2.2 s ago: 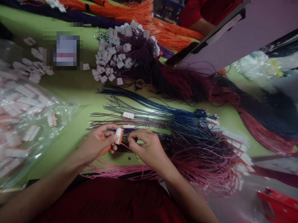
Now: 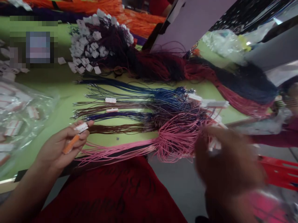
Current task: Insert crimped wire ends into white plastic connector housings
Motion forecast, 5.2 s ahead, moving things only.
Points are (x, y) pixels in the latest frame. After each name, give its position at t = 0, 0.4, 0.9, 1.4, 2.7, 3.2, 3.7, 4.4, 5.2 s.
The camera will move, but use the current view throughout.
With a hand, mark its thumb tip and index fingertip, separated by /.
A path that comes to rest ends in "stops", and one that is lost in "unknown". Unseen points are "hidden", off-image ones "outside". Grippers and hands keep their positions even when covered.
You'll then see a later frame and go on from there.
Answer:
white and orange connector housing: (81, 128) (86, 127) (95, 134) (97, 129) (99, 133) (95, 136) (100, 140) (107, 144) (86, 142)
white and orange connector housing: (71, 144) (76, 146) (85, 151) (87, 146) (90, 153) (83, 157) (87, 160) hidden hidden
pink crimped wire: hidden (133, 145) (116, 139) (117, 133) (113, 141) (111, 143) (114, 152) (117, 162) (103, 155)
brown crimped wire: hidden hidden hidden hidden hidden (116, 127) (125, 125) (121, 130) (118, 129)
left hand: (83, 136)/(82, 124) (89, 128)/(88, 122) (95, 128)/(97, 125) (99, 129)/(98, 123) (101, 135)/(97, 130) (97, 137)/(92, 132) (103, 140)/(100, 137) (109, 146)/(108, 141) (88, 146)/(86, 145)
right hand: (191, 135)/(183, 127) (141, 141)/(138, 144) (109, 138)/(108, 143) (113, 132)/(111, 136) (107, 140)/(105, 146) (115, 130)/(115, 134) (126, 125)/(124, 128) (126, 129)/(124, 132) (118, 127)/(118, 132)

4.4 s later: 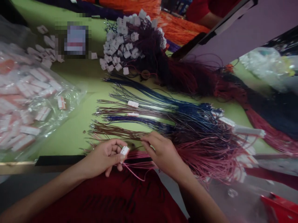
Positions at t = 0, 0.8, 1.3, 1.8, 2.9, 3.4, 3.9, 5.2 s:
white and orange connector housing: (124, 152) (105, 144) (116, 158) (119, 131) (124, 136) (124, 138) (123, 136) (126, 135)
pink crimped wire: (134, 174) (119, 163) (127, 178) (131, 145) (134, 153) (136, 154) stops
brown crimped wire: (142, 140) (141, 140) (119, 154) (133, 133) (131, 133) (130, 135) (129, 134) hidden
left hand: (127, 155)/(125, 148) (107, 149)/(104, 147) (119, 161)/(125, 156) (121, 132)/(120, 124) (126, 137)/(126, 132) (126, 138)/(125, 132) (125, 136)/(124, 131) (131, 134)/(129, 132)
right hand: (147, 140)/(144, 143) (142, 138)/(140, 143) (122, 153)/(115, 155) (134, 132)/(131, 136) (132, 134)/(130, 139) (130, 134)/(131, 138) (129, 132)/(130, 137) (157, 121)/(154, 122)

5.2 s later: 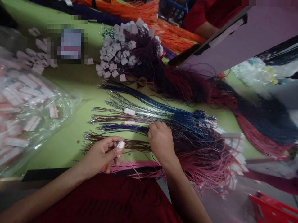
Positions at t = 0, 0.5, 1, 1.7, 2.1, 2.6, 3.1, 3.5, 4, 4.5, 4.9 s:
white and orange connector housing: (121, 146) (121, 146) (121, 146) (119, 137) (119, 138) (119, 139) (121, 141) (122, 135) (121, 135) (121, 134) (121, 132)
white and orange connector housing: hidden hidden hidden (107, 155) (107, 155) (107, 157) (107, 162) (110, 152) (108, 152) (108, 151) (107, 149)
pink crimped wire: (133, 167) (132, 166) (133, 165) (133, 156) (133, 159) (133, 157) (136, 161) (136, 154) (135, 153) (135, 153) (134, 149)
dark purple crimped wire: (149, 129) (150, 130) (146, 130) (131, 136) (130, 137) (126, 136) (131, 137) hidden hidden hidden hidden
mauve crimped wire: hidden hidden hidden hidden hidden hidden hidden (137, 119) (136, 115) (136, 116) (109, 156)
left hand: (126, 146)/(124, 142) (125, 145)/(123, 142) (126, 147)/(124, 142) (122, 138)/(121, 131) (121, 139)/(121, 132) (122, 140)/(121, 134) (125, 142)/(123, 135) (125, 134)/(121, 122) (124, 133)/(121, 123) (123, 133)/(121, 123) (123, 133)/(122, 127)
right hand: (152, 129)/(149, 130) (154, 133)/(149, 134) (144, 134)/(140, 133) (134, 136)/(131, 139) (133, 139)/(130, 143) (127, 137)/(126, 142) (134, 129)/(132, 134) (138, 120)/(135, 121) (138, 114)/(137, 117) (138, 115)/(136, 118) (118, 151)/(114, 157)

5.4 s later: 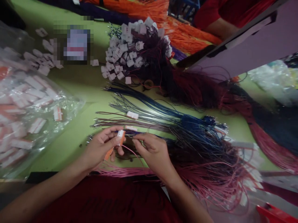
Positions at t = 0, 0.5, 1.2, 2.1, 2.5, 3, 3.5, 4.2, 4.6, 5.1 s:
white and orange connector housing: (109, 154) (108, 155) (109, 157) (110, 149) (111, 147) (111, 148) (111, 148) (112, 148) (112, 150) (112, 151)
pink crimped wire: (135, 154) (130, 153) hidden (137, 153) (138, 152) (134, 148) (136, 153) (133, 149) hidden hidden
gray crimped wire: hidden hidden hidden (155, 118) (144, 120) (132, 134) (134, 135) (131, 132) stops
left hand: (124, 136)/(123, 129) (126, 138)/(124, 130) (125, 139)/(125, 132) (126, 130)/(125, 125) (126, 130)/(125, 123) (127, 131)/(125, 125) (126, 132)/(125, 126) (128, 132)/(126, 126) (127, 133)/(125, 128) (127, 134)/(126, 128)
right hand: (137, 140)/(132, 141) (135, 139)/(132, 145) (128, 140)/(127, 145) (157, 119)/(154, 120) (144, 122)/(140, 123) (136, 135)/(132, 137) (138, 137)/(134, 142) (133, 135)/(130, 140) (130, 134)/(126, 139) (131, 135)/(129, 142)

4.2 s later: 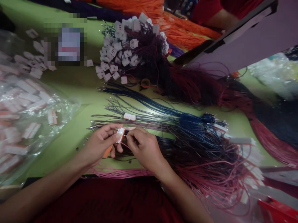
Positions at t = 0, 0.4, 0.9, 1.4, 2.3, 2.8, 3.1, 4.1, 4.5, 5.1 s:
white and orange connector housing: (120, 134) (121, 135) (120, 136) (119, 133) (120, 134) (119, 133) (120, 134) (120, 136) (119, 137) (264, 160)
white and orange connector housing: (108, 151) (108, 153) (108, 154) (107, 152) (108, 154) (107, 151) (107, 152) (106, 153) (105, 154) (103, 155)
blue crimped wire: hidden hidden hidden (147, 101) (119, 136) (131, 136) (131, 139) (126, 138) (124, 138) hidden
left hand: (124, 133)/(122, 128) (123, 135)/(122, 129) (123, 136)/(122, 129) (121, 132)/(121, 127) (124, 136)/(122, 129) (121, 133)/(120, 126) (124, 135)/(122, 127) (123, 136)/(123, 130) (124, 135)/(123, 131) (119, 141)/(122, 132)
right hand: (130, 136)/(127, 142) (127, 136)/(123, 140) (128, 137)/(126, 143) (149, 104)/(147, 104) (124, 137)/(118, 140) (135, 137)/(131, 139) (135, 140)/(131, 145) (128, 141)/(124, 143) (125, 141)/(122, 145) (297, 182)/(275, 173)

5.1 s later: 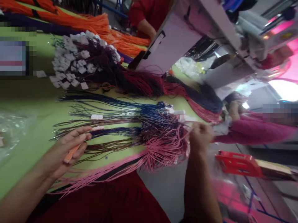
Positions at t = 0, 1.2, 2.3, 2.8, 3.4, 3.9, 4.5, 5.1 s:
white and orange connector housing: (71, 154) (57, 164) (71, 152) (83, 154) (86, 154) (86, 158) (82, 160) (93, 169)
pink crimped wire: hidden (120, 161) (116, 208) (104, 156) (101, 158) (98, 163) (93, 165) (99, 183)
left hand: (87, 137)/(90, 129) (61, 162)/(59, 152) (70, 155)/(71, 142) (88, 157)/(87, 145) (89, 155)/(87, 146) (90, 160)/(85, 153) (84, 162)/(80, 155) (94, 173)/(94, 164)
right hand: (198, 124)/(191, 124) (123, 163)/(121, 165) (127, 195)/(122, 199) (105, 153)/(102, 156) (101, 157)/(100, 165) (97, 162)/(96, 170) (93, 162)/(93, 171) (97, 177)/(94, 185)

